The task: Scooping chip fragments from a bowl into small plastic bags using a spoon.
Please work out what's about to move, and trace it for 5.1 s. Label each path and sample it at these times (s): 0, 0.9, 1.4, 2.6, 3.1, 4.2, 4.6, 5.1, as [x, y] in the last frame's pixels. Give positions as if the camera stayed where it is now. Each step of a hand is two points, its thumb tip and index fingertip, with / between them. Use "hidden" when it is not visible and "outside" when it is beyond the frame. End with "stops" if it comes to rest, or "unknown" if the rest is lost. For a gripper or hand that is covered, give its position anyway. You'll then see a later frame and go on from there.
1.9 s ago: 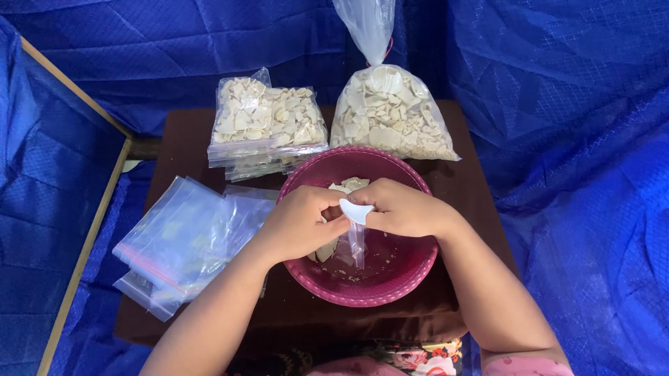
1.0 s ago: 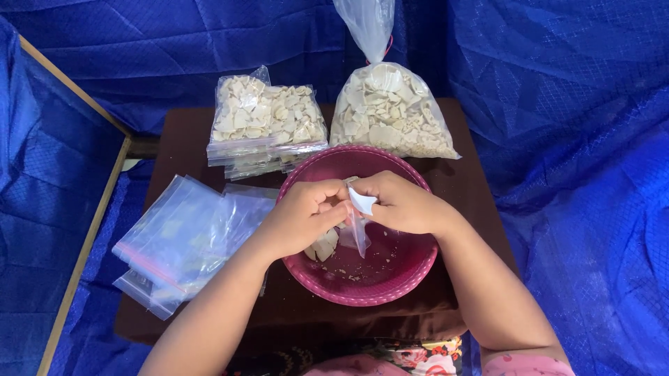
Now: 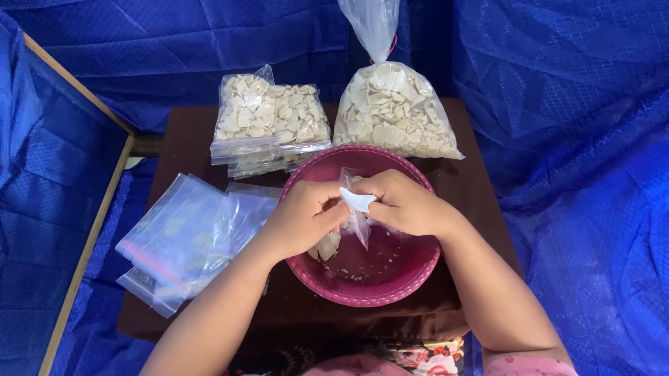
white plastic spoon: [358, 201] [364, 203] [392, 193] [412, 205] [394, 214] [407, 165] [398, 179] [379, 202]
small clear zip bag: [358, 219] [358, 215] [373, 230] [426, 243] [419, 253] [408, 216] [388, 225] [373, 226]
pink plastic bowl: [360, 226] [360, 226] [360, 226] [395, 229] [393, 229] [383, 246] [375, 247] [372, 246]
left hand: [356, 202]/[345, 225] [356, 197]/[351, 223] [363, 205]/[361, 233] [415, 215]/[415, 244] [404, 225]/[399, 255] [391, 197]/[390, 219] [377, 195]/[363, 225] [370, 208]/[351, 229]
right hand: [363, 209]/[359, 217] [356, 202]/[353, 216] [360, 204]/[374, 228] [407, 218]/[423, 228] [402, 235]/[422, 237] [400, 182]/[409, 208] [383, 190]/[397, 210] [371, 207]/[393, 219]

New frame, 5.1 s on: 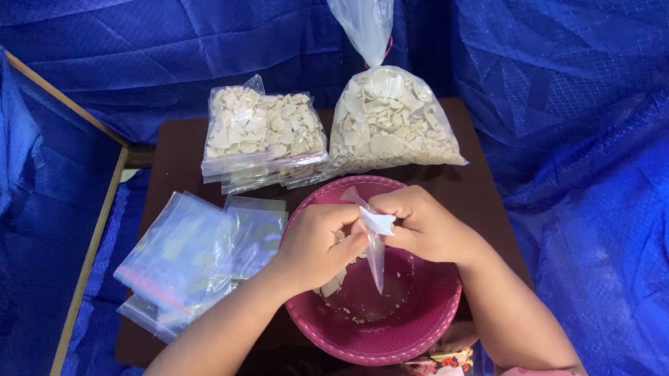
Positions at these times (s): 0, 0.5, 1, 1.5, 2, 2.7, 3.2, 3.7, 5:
white plastic spoon: [378, 221] [360, 221] [376, 194] [379, 187] [385, 176] [385, 218] [416, 229] [395, 221] [425, 235]
small clear zip bag: [373, 247] [363, 234] [360, 208] [372, 213] [370, 203] [359, 204] [355, 219] [358, 213] [354, 254]
left hand: [369, 227]/[350, 250] [360, 209]/[354, 221] [345, 204]/[335, 217] [349, 219]/[373, 217] [366, 220]/[361, 211] [353, 195]/[334, 205] [369, 231]/[345, 145] [372, 241]/[357, 151] [376, 243]/[374, 180]
right hand: [370, 226]/[393, 239] [363, 226]/[360, 236] [385, 201]/[380, 207] [388, 196]/[387, 203] [395, 186]/[395, 196] [376, 199]/[372, 173] [365, 223]/[380, 224] [362, 221]/[354, 181] [380, 234]/[349, 197]

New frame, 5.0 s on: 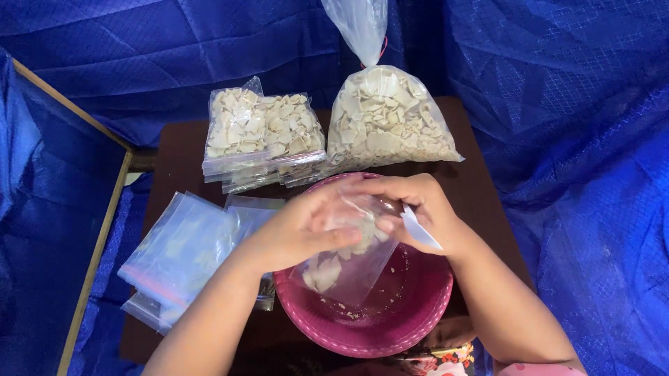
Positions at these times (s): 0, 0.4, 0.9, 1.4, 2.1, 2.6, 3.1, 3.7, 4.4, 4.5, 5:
white plastic spoon: [417, 229] [395, 241] [410, 267] [434, 268] [441, 215] [436, 236] [359, 174] [353, 207] [347, 241] [347, 247] [351, 239]
small clear zip bag: [350, 249] [346, 221] [360, 241] [347, 245] [368, 226] [358, 270] [345, 222] [334, 234] [333, 230] [333, 231] [333, 242]
left hand: [371, 238]/[369, 178] [361, 237]/[347, 222] [364, 263]/[393, 192] [374, 246]/[381, 179] [378, 275]/[372, 174] [341, 285]/[390, 210] [358, 213]/[353, 197] [348, 221]/[348, 194] [344, 223]/[344, 200] [345, 224]/[348, 205] [334, 212]/[341, 217]
right hand: [373, 227]/[344, 194] [357, 216]/[357, 216] [364, 243]/[364, 242] [367, 249]/[365, 241] [377, 201]/[368, 176] [370, 232]/[361, 206] [383, 163]/[368, 164] [386, 212]/[383, 211] [353, 238]/[364, 238] [346, 252]/[338, 245] [372, 232]/[358, 226]

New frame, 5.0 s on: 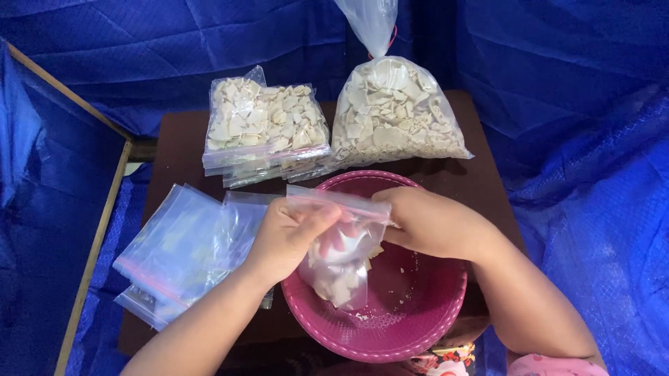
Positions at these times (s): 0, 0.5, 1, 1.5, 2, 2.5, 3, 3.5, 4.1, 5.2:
white plastic spoon: [355, 236] [392, 183] [376, 201] [380, 190] [364, 221] [355, 219] [356, 232] [369, 195] [395, 163] [355, 217]
small clear zip bag: [338, 240] [336, 251] [339, 241] [334, 230] [339, 234] [331, 231] [334, 233] [331, 232] [327, 212] [319, 207]
left hand: [340, 209]/[347, 215] [357, 239]/[355, 216] [355, 225]/[359, 205] [342, 209]/[348, 195] [343, 214]/[351, 203] [333, 204]/[340, 193] [340, 207]/[345, 199] [338, 204]/[341, 195] [323, 202]/[325, 186] [308, 180]/[322, 177]
right hand: [378, 230]/[364, 223] [406, 187]/[401, 175] [387, 208]/[390, 199] [405, 184]/[392, 154] [367, 202]/[355, 205] [358, 203]/[365, 207] [349, 205]/[367, 208] [403, 155]/[419, 162] [443, 109]/[461, 120] [350, 223]/[340, 215]

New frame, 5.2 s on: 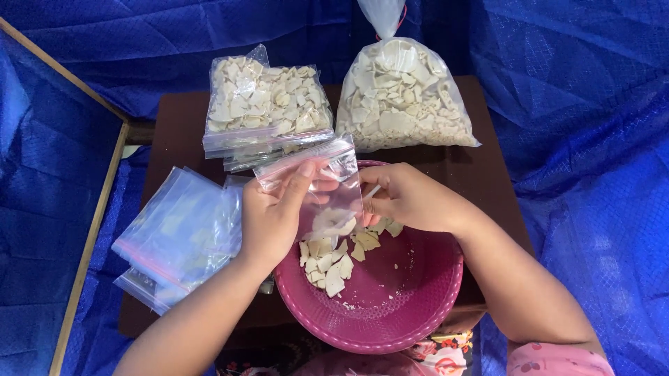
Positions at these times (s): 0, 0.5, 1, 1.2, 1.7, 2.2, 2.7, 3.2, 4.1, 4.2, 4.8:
white plastic spoon: [359, 205] [348, 220] [350, 204] [351, 205] [348, 229] [347, 233] [384, 175] [422, 142] [370, 194] [368, 195] [361, 207]
small clear zip bag: [322, 193] [319, 192] [320, 186] [323, 186] [322, 186] [314, 185] [264, 174] [343, 219] [357, 212] [356, 211] [358, 206]
left hand: [311, 165]/[325, 163] [298, 159]/[319, 156] [315, 168]/[319, 159] [318, 169]/[324, 161] [320, 168]/[328, 165] [299, 160]/[320, 160] [224, 163]/[251, 153] [347, 207]/[352, 191] [343, 193]/[364, 191] [340, 189]/[363, 191] [339, 179]/[363, 185]
right hand: [353, 210]/[342, 203] [361, 212]/[343, 208] [367, 190]/[348, 172] [366, 197]/[351, 188] [363, 212]/[337, 205] [365, 210]/[334, 200] [418, 151]/[396, 124] [479, 110]/[468, 78] [404, 175]/[378, 150] [402, 182]/[375, 149] [373, 197]/[362, 185]

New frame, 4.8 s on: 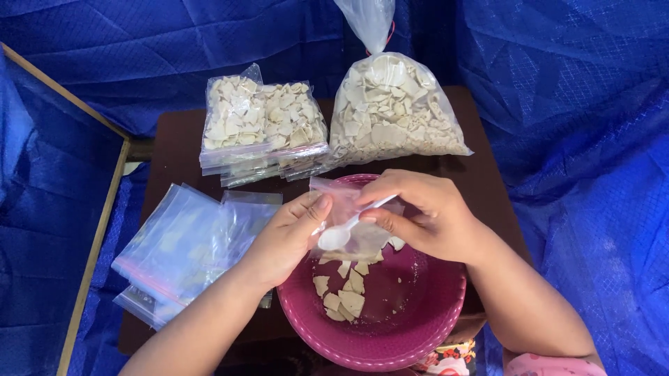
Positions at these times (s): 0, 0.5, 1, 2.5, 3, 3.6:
white plastic spoon: [352, 221] [379, 202] [377, 214] [385, 213] [383, 210] [386, 205]
small clear zip bag: [350, 219] [372, 207] [371, 215] [372, 218] [368, 213] [376, 208]
left hand: [332, 194]/[356, 198] [367, 257]/[360, 211] [360, 255]/[366, 217] [357, 246]/[372, 193] [362, 253]/[367, 185] [360, 249]/[363, 187]
right hand: [364, 211]/[352, 200] [398, 192]/[404, 163] [395, 212]/[398, 181] [399, 210]/[379, 170] [394, 209]/[380, 173] [410, 197]/[401, 161]

